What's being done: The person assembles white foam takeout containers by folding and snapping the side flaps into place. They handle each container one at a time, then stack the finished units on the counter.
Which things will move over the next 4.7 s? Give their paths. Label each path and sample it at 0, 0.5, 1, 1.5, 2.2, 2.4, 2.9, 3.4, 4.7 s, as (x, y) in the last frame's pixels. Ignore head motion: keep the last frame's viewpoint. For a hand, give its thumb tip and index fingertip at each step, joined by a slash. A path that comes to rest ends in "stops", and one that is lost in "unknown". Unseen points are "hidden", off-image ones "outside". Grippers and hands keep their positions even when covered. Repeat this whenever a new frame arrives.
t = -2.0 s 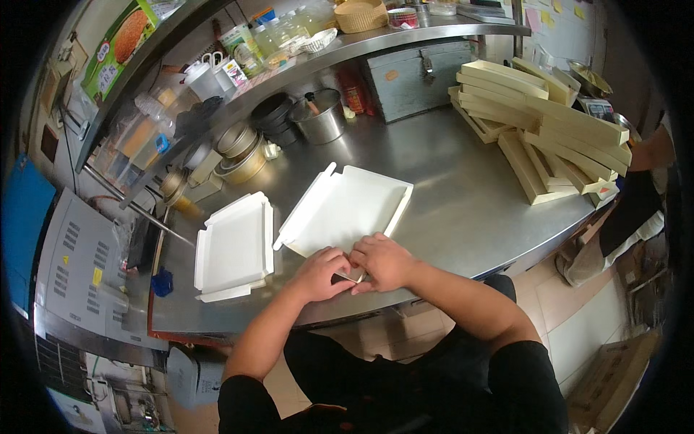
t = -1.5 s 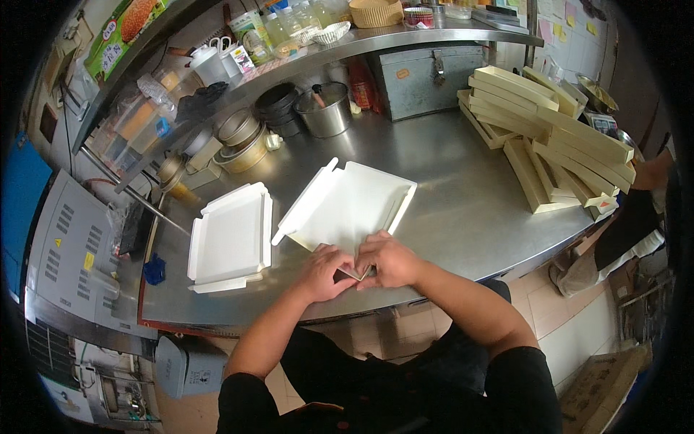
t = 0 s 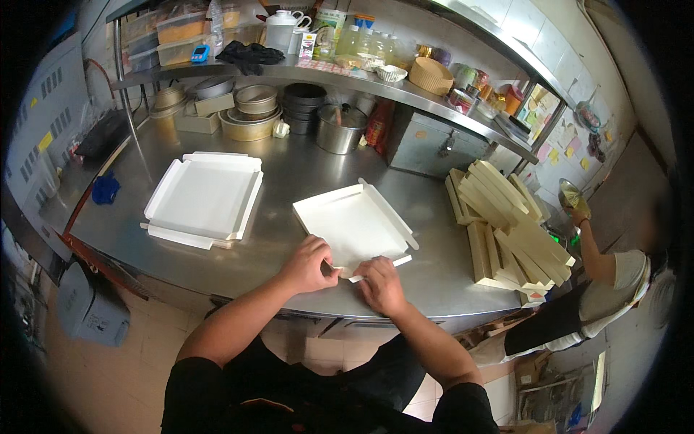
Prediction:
white and cream folding tray: (354, 229) (359, 227) (357, 228) (358, 240) (345, 242) (346, 242) (354, 243) (339, 255) (335, 224)
left hand: (335, 270)/(325, 262) (342, 281)/(336, 263) (335, 278)/(330, 276) (315, 277)/(317, 269) (308, 291)/(314, 283) (320, 304)/(326, 301) (298, 275)/(300, 273) (291, 256)/(298, 250) (311, 276)/(313, 270)
right hand: (362, 282)/(357, 273) (347, 272)/(346, 268) (374, 268)/(378, 260) (346, 303)/(343, 295) (338, 308)/(338, 298) (339, 312)/(339, 303) (355, 287)/(359, 279) (364, 294)/(372, 269) (349, 259)/(344, 254)

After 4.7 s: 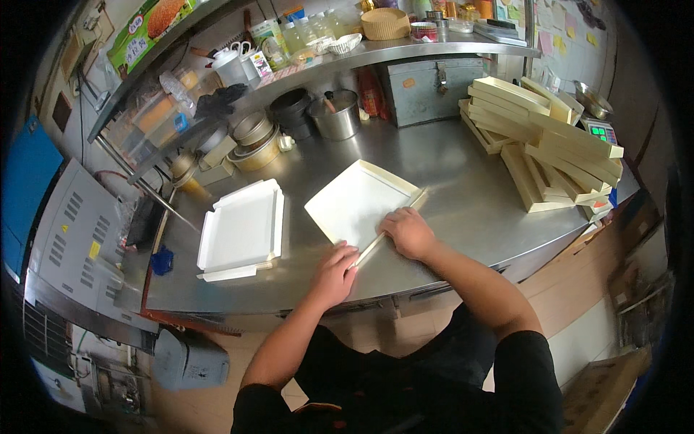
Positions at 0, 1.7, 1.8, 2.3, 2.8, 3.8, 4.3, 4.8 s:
white and cream folding tray: (360, 208) (354, 218) (355, 222) (354, 221) (357, 219) (368, 232) (373, 229) (379, 231)
left hand: (355, 265)/(356, 259) (348, 281)/(346, 262) (352, 283)/(351, 265) (360, 284)/(356, 275) (361, 276)/(356, 269) (363, 289)/(355, 281) (361, 289)/(360, 277) (371, 295)/(365, 263)
right hand: (388, 235)/(382, 232) (372, 279)/(368, 269) (370, 282)/(369, 271) (370, 280)/(368, 268) (371, 272)/(368, 263) (390, 287)/(385, 263) (382, 287)/(378, 269) (383, 301)/(369, 282)

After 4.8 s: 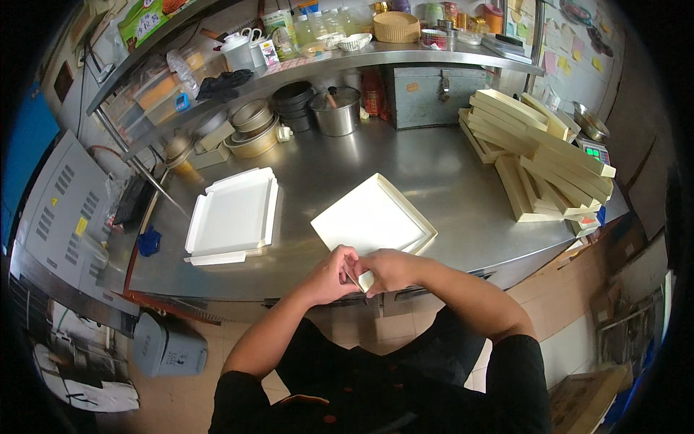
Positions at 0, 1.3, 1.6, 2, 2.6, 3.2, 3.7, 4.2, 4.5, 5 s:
white and cream folding tray: (373, 227) (360, 230) (369, 229) (399, 203) (513, 105) (522, 111) (520, 105) stops
white and cream folding tray: (232, 216) (232, 216) (232, 216) (232, 216) (232, 216) (232, 216) (230, 218) (328, 220) (363, 212) (371, 189)
left hand: (358, 290)/(355, 258) (354, 297)/(355, 291) (362, 295)/(357, 289) (364, 269)/(359, 248) (266, 251)/(262, 240) (249, 253)/(247, 250) (233, 254)/(235, 249) (361, 244)/(362, 237) (376, 262)/(378, 256) (337, 239)/(339, 234)
right hand: (370, 296)/(358, 277) (370, 305)/(369, 293) (370, 294)/(368, 281) (426, 231)/(414, 222) (530, 119)/(518, 105) (502, 114)/(496, 92) (421, 253)/(416, 240) (415, 257)/(417, 236) (399, 261)/(401, 251) (380, 227)/(381, 220)

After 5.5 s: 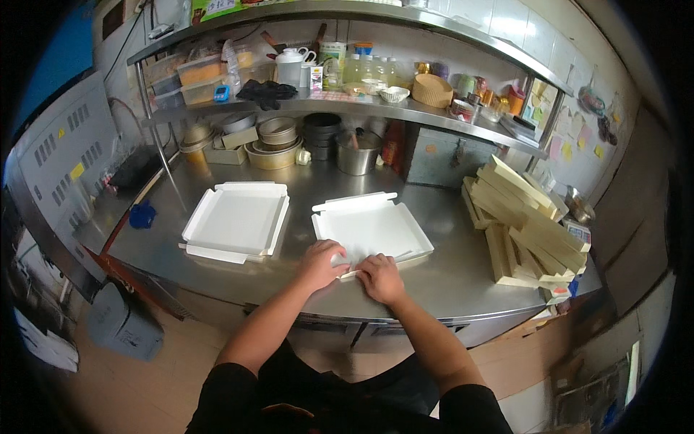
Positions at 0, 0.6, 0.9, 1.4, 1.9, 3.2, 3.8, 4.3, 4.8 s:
white and cream folding tray: (369, 231) (365, 233) (352, 238) (353, 238) (352, 240) (377, 239) (378, 242) (375, 242) (373, 255)
left hand: (343, 263)/(343, 259) (336, 285)/(344, 272) (341, 295)/(349, 273) (340, 300)/(336, 288) (342, 303)/(339, 290) (361, 281)/(354, 275) (364, 288)/(358, 279) (366, 286)/(357, 286) (336, 292)/(337, 277)
right hand: (359, 272)/(357, 268) (352, 286)/(352, 279) (351, 297)/(355, 285) (351, 300)/(353, 285) (351, 303)/(352, 290) (389, 287)/(383, 276) (367, 272)/(369, 268) (396, 275)/(401, 269) (374, 316)/(379, 299)

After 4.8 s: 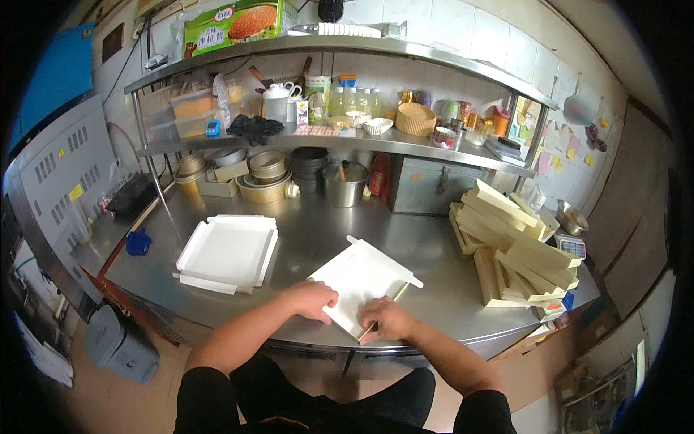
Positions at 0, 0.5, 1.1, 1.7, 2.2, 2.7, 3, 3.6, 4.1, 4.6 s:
white and cream folding tray: (361, 286) (356, 287) (347, 289) (359, 289) (361, 297) (357, 280) (358, 274) (351, 263) (357, 263) (356, 264)
left hand: (327, 322)/(327, 308) (329, 326)/(329, 313) (348, 351)/(347, 341) (344, 349)/(344, 342) (330, 323)/(335, 319) (332, 320)/(331, 305) (329, 305)/(329, 298) (331, 289)/(327, 289) (332, 306)/(338, 300) (340, 309)/(341, 298)
right hand: (364, 345)/(368, 328) (364, 345)/(369, 332) (360, 348)/(359, 338) (355, 347)/(355, 337) (352, 335)/(360, 331) (384, 323)/(386, 306) (392, 306)/(394, 300) (379, 291)/(382, 286) (352, 300)/(349, 296) (347, 308)/(350, 302)

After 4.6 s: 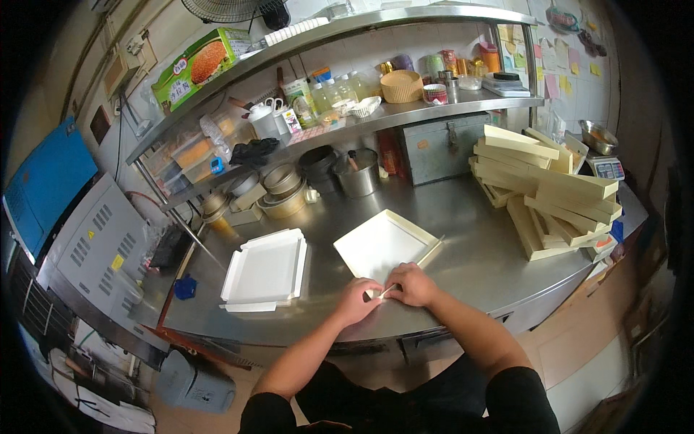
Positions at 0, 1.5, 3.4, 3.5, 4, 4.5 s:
white and cream folding tray: (386, 250) (374, 263) (379, 267) (376, 271) (382, 267) (389, 272)
left hand: (381, 299)/(379, 287) (376, 316)/(378, 296) (378, 310)/(376, 305) (368, 307)/(368, 303) (379, 320)/(371, 315) (374, 327)/(376, 307)
right hand: (387, 296)/(389, 289) (386, 310)/(385, 301) (385, 311)/(393, 303) (393, 308)/(394, 293) (391, 324)/(383, 305) (384, 326)/(378, 309)

